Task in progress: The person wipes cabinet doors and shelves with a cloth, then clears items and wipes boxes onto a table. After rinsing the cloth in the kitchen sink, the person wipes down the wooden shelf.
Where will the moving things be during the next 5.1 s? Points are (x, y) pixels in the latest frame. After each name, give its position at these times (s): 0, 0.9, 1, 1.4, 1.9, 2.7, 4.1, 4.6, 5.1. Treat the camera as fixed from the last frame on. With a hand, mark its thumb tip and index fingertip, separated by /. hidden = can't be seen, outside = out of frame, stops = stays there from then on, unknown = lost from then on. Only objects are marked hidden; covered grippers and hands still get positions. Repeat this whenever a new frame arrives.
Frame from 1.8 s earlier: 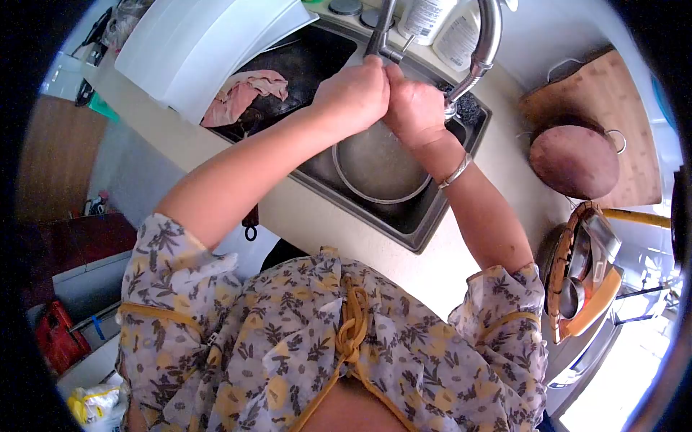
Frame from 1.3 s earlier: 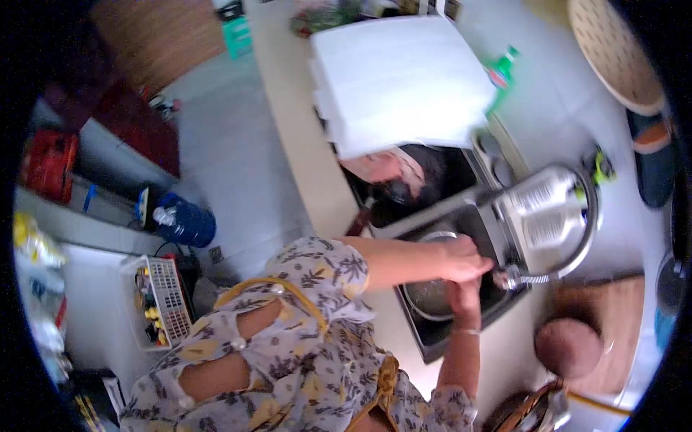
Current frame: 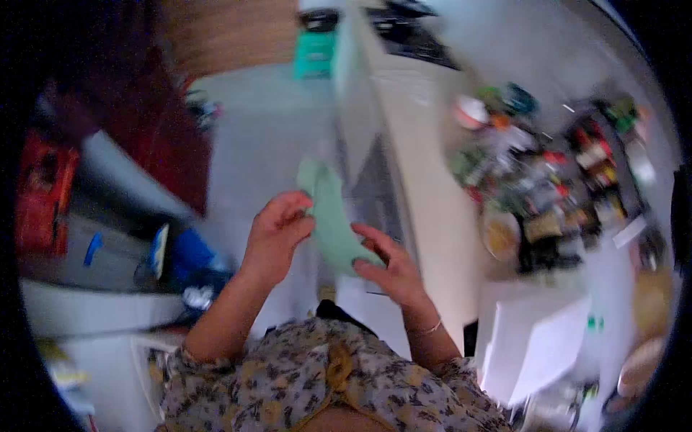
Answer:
light green cloth: (334, 219) (284, 34) (287, 30) (264, 11) outside (190, 16) (120, 41) (108, 52) (122, 29)
left hand: (311, 221)/(309, 203) (275, 29)/(276, 26) (281, 22)/(282, 20) (249, 10)/(249, 11) outside (209, 5)/(208, 3) (114, 45)/(115, 45) (96, 64)/(96, 66) (99, 54)/(100, 55)
right hand: (357, 265)/(359, 233) (289, 43)/(286, 44) (296, 30)/(290, 34) (271, 3)/(264, 11) outside (196, 12)/(194, 11) (115, 46)/(113, 47) (104, 53)/(104, 54) (120, 31)/(121, 30)

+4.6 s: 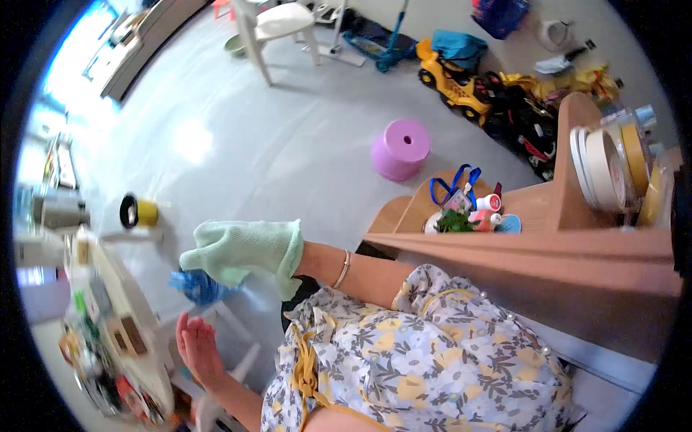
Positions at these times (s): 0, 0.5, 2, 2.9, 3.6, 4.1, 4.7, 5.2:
light green cloth: (247, 252) (381, 53) (552, 58) (614, 63) hidden hidden hidden hidden
left hand: (183, 329)/(183, 310) (171, 80)/(182, 79) (500, 8)/(508, 14) unknown
right hand: (211, 267)/(211, 262) (356, 55)/(363, 55) (562, 64)/(575, 69) unknown

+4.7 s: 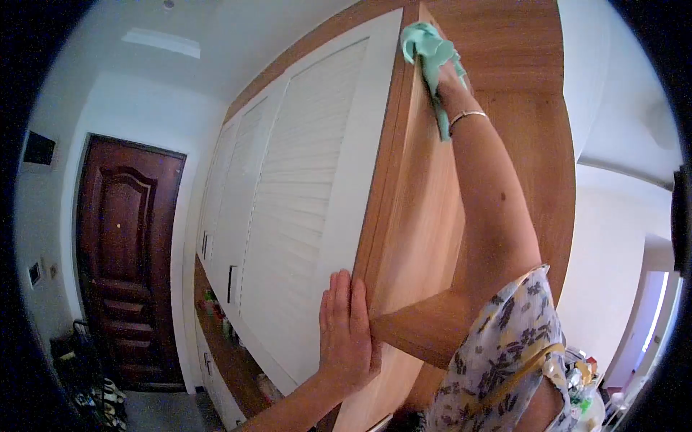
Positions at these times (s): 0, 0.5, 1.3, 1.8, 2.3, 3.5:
light green cloth: (430, 56) (454, 216) (524, 224) (465, 274) (398, 316) (557, 236)
right hand: (428, 57)/(432, 53) (452, 198)/(452, 181) (533, 225)/(535, 224) (466, 285)/(472, 283) (422, 333)/(417, 336) (562, 243)/(565, 232)

